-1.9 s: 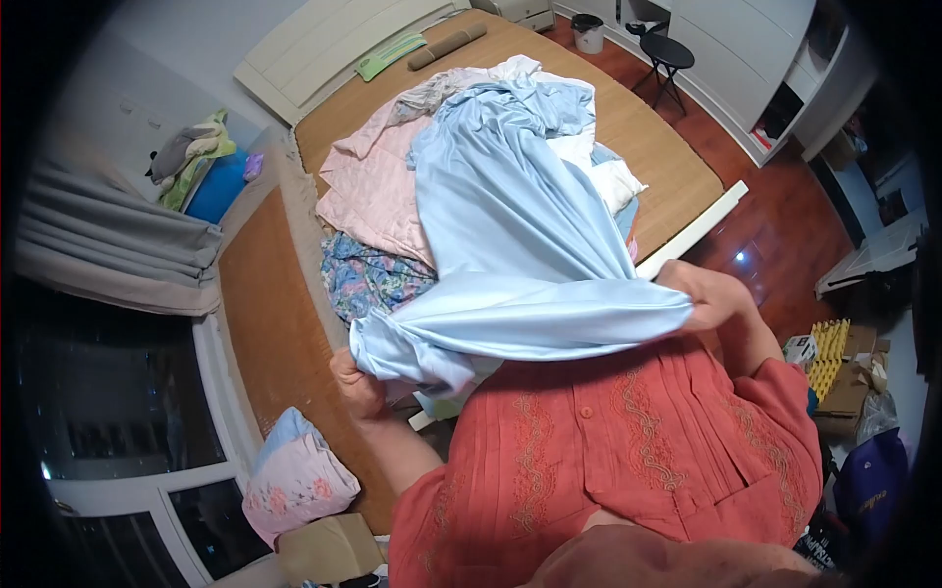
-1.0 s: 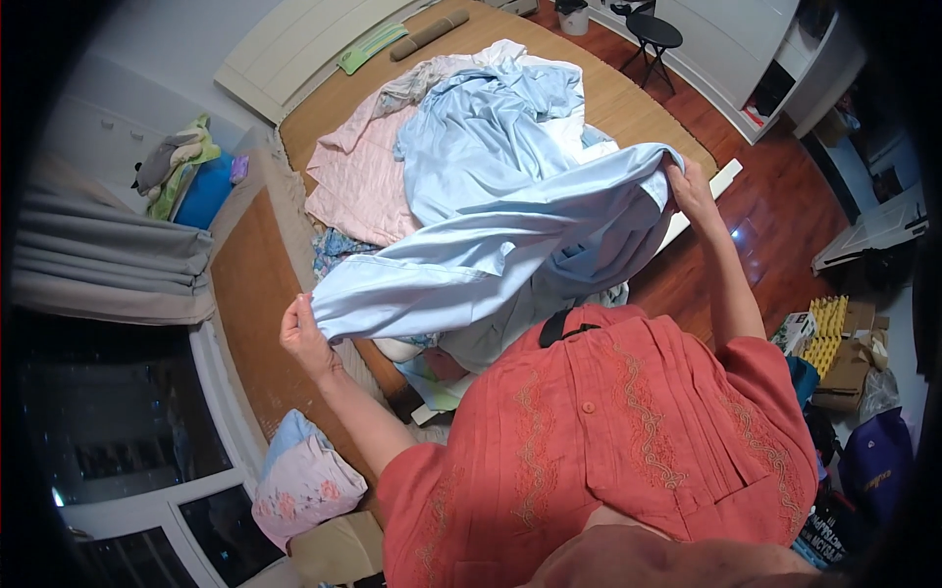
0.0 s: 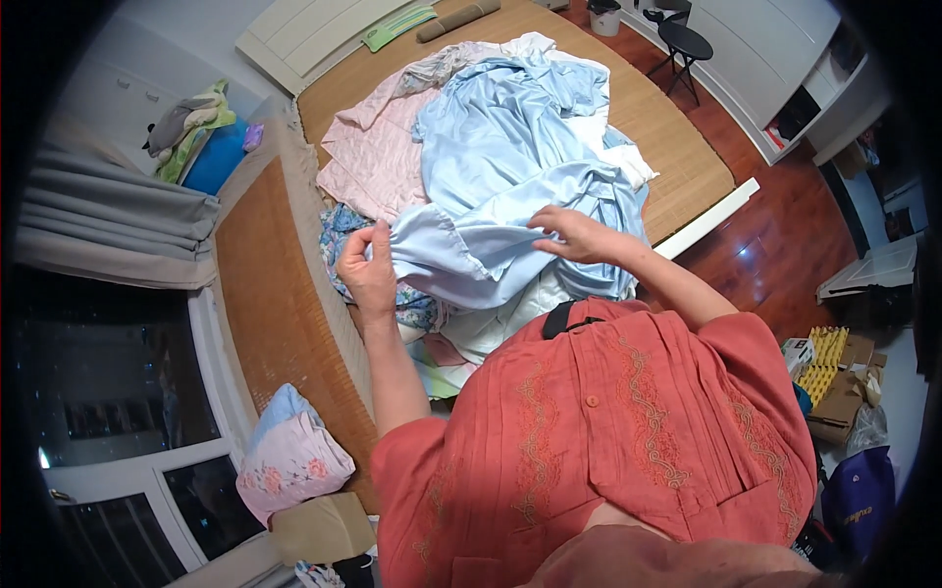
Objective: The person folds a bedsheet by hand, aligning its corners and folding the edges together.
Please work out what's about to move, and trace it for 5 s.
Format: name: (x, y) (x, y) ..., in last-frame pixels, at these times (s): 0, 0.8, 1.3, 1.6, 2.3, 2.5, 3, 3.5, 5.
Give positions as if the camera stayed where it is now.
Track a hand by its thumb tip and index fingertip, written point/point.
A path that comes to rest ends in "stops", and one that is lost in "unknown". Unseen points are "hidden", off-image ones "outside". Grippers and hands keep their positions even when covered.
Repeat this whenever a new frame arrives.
light blue satin bedsheet: (515, 191) (519, 180) (525, 179) (517, 186) (512, 216) (514, 220) (576, 217) (547, 212) (531, 198)
left hand: (382, 225)/(385, 233) (499, 306)/(464, 236) (479, 293)/(480, 281) (359, 312)/(355, 305) (209, 404)/(209, 396) (215, 388)/(212, 382) (228, 345)/(233, 335) (242, 315)/(244, 305) (386, 262)/(384, 254)
right hand: (537, 247)/(531, 228) (505, 273)/(504, 267) (518, 282)/(507, 266) (548, 221)/(530, 206) (681, 189)/(676, 176) (703, 205)/(698, 193) (833, 198)/(829, 185) (747, 209)/(745, 200) (633, 256)/(623, 249)

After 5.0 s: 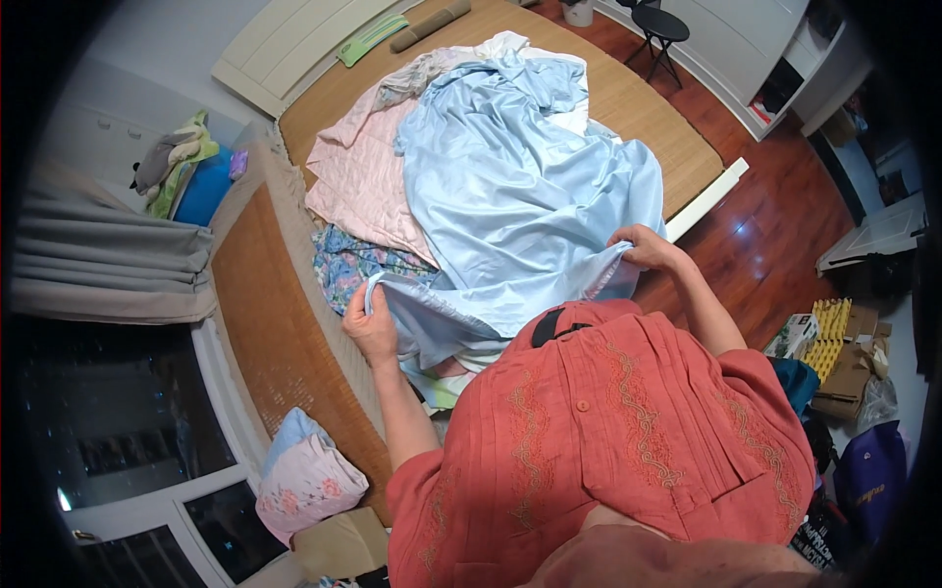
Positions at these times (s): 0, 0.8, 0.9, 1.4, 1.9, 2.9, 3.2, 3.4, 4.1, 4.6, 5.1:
light blue satin bedsheet: (512, 209) (513, 212) (514, 213) (509, 213) (522, 197) (576, 177) (576, 178) (566, 182) (526, 204) (550, 183) (571, 161)
left hand: (374, 288)/(372, 280) (393, 286)/(390, 279) (398, 285)/(395, 278) (410, 284)/(404, 276) (420, 255)/(426, 250) (614, 287)/(601, 257) (610, 276)/(596, 281) (600, 277)/(588, 288) (495, 305)/(490, 319) (414, 307)/(423, 315) (433, 311)/(446, 326)
right hand: (622, 255)/(612, 249) (621, 223)/(609, 225) (623, 199)/(611, 202) (631, 184)/(615, 185) (621, 194)/(608, 198) (612, 265)/(604, 262) (618, 265)/(609, 258) (615, 262)/(605, 250) (634, 215)/(624, 200) (664, 157)/(656, 146) (667, 153)/(659, 146)

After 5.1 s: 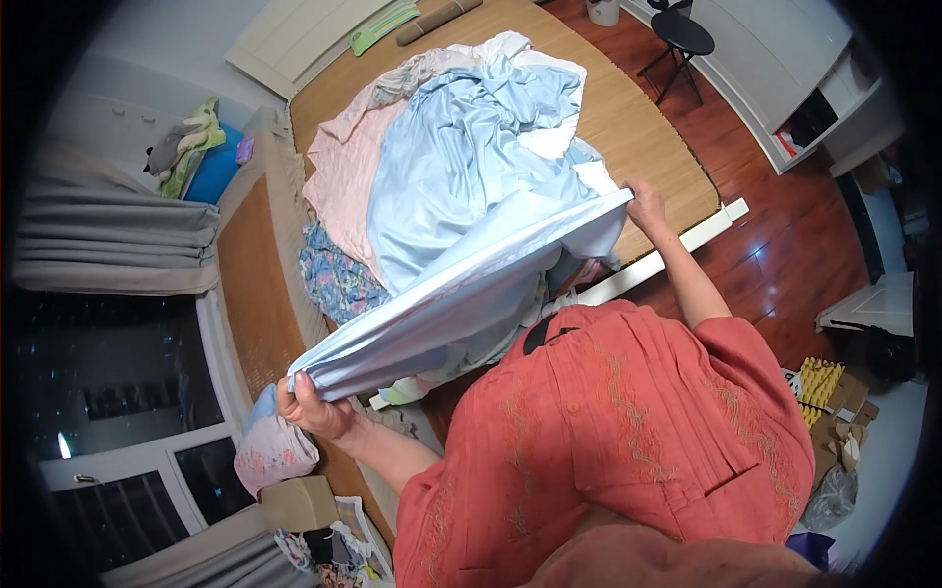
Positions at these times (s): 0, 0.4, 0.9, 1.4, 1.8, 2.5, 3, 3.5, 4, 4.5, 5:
light blue satin bedsheet: (471, 228) (473, 229) (513, 250) (470, 258) (466, 257) (476, 235) (483, 226) (489, 223) (484, 227) (488, 231) (490, 233)
left hand: (297, 378)/(308, 387) (282, 386)/(295, 394) (303, 361)/(313, 362) (325, 334)/(332, 342) (318, 344)/(326, 348) (475, 335)/(462, 318) (478, 329)/(472, 335) (476, 339)/(464, 352) (419, 357)/(412, 372) (375, 365)/(379, 372) (385, 348)/(389, 355)
right hand: (631, 197)/(624, 188) (650, 190)/(643, 191) (860, 193)/(845, 168) (794, 204)/(783, 186) (727, 189)/(715, 180) (501, 300)/(491, 291) (487, 320)/(487, 314) (508, 295)/(503, 284) (585, 235)/(574, 224) (635, 226)/(627, 213) (683, 250)/(673, 238)

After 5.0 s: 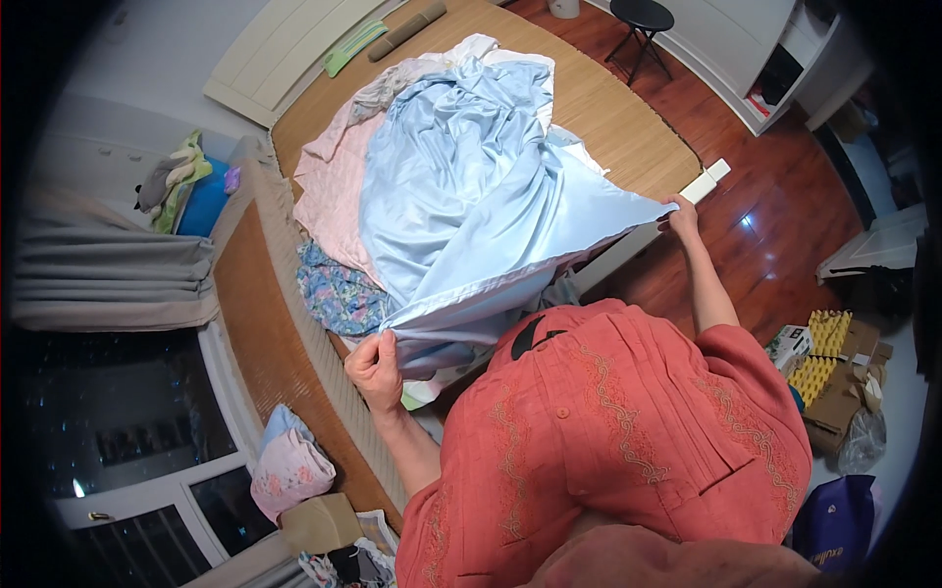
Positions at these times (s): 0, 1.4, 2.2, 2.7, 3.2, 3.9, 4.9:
light blue satin bedsheet: (478, 213) (507, 211) (591, 141) (544, 137) (567, 120) (613, 100) (563, 129)
left hand: (387, 332)/(392, 340) (435, 272)/(432, 272) (633, 213)/(628, 187) (653, 216)/(655, 202) (663, 204)/(662, 199) (712, 167)/(708, 167) (638, 197)/(635, 185)
right hand: (671, 211)/(659, 201) (754, 209)/(746, 192) (658, 225)/(641, 206) (681, 223)/(651, 205) (688, 184)/(669, 180) (710, 179)/(690, 148) (682, 185)/(673, 180)

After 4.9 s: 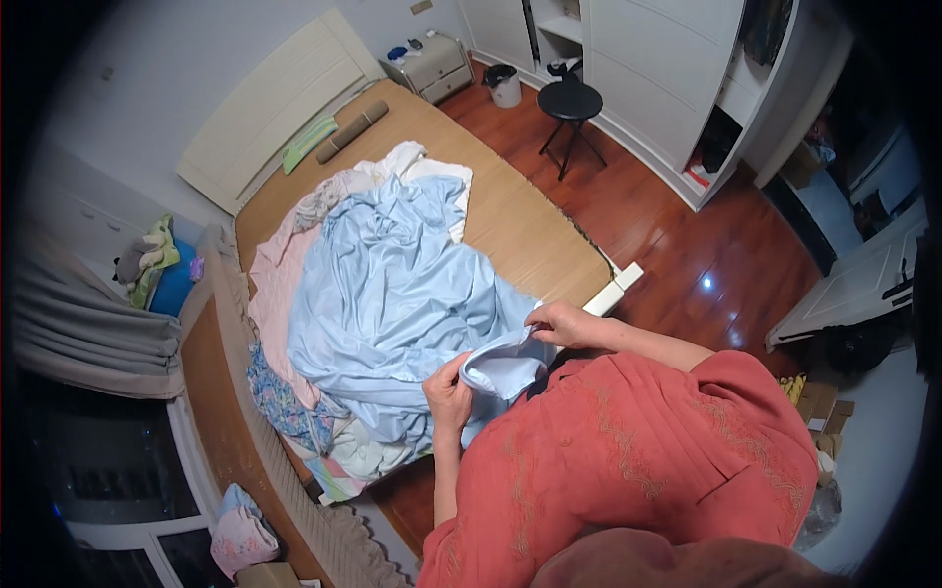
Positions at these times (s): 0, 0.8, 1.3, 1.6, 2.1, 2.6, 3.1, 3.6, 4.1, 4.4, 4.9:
light blue satin bedsheet: (405, 301) (438, 272) (438, 269) (426, 280) (422, 292) (440, 297) (429, 295) (425, 289) (413, 306) (406, 310) (408, 314)
left hand: (469, 364)/(468, 352) (491, 289)/(488, 276) (476, 288)/(478, 278) (501, 293)/(505, 291) (520, 354)/(508, 334) (405, 427)/(399, 428) (374, 332)/(383, 327) (462, 304)/(472, 313) (525, 329)/(538, 333) (540, 349)/(541, 342) (497, 352)/(482, 336)
right hand: (537, 333)/(530, 327) (571, 207)/(571, 214) (568, 206)/(568, 217) (563, 257)/(544, 231) (560, 288)/(556, 288) (666, 150)/(661, 161) (590, 218)/(588, 220) (549, 297)/(546, 298) (528, 326)/(522, 322) (541, 342)/(522, 334) (547, 301)/(539, 307)

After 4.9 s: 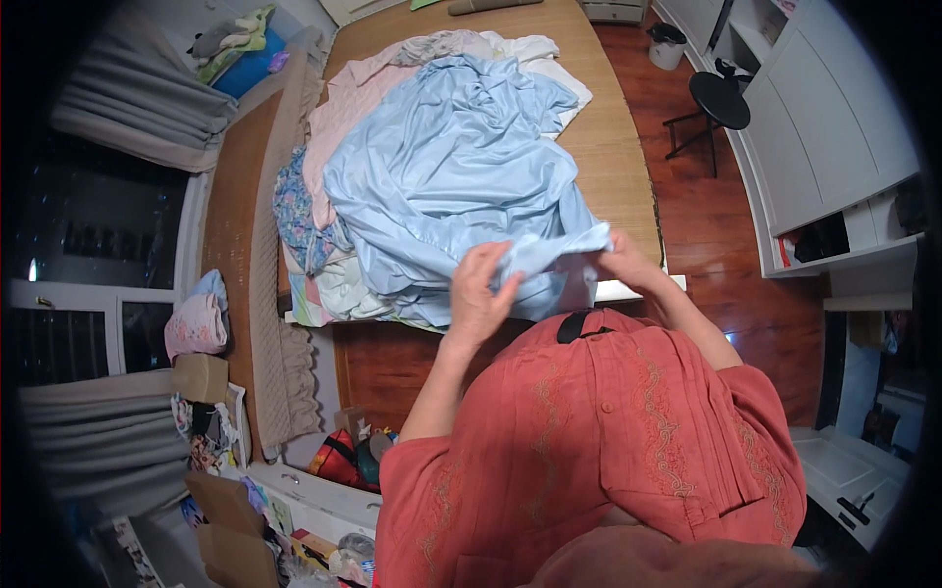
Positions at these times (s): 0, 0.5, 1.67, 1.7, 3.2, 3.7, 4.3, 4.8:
left hand: (515, 273)/(510, 249) (518, 272)/(516, 269) (494, 252)/(494, 242) (491, 252)/(491, 243) (411, 212)/(414, 191) (495, 233)/(507, 217) (493, 276)/(501, 259) (466, 262)/(470, 257)
right hand: (590, 256)/(579, 257) (622, 226)/(610, 225) (569, 298)/(559, 298) (567, 298)/(558, 298) (569, 280)/(552, 277) (538, 268)/(522, 212) (531, 262)/(527, 258) (568, 222)/(561, 228)

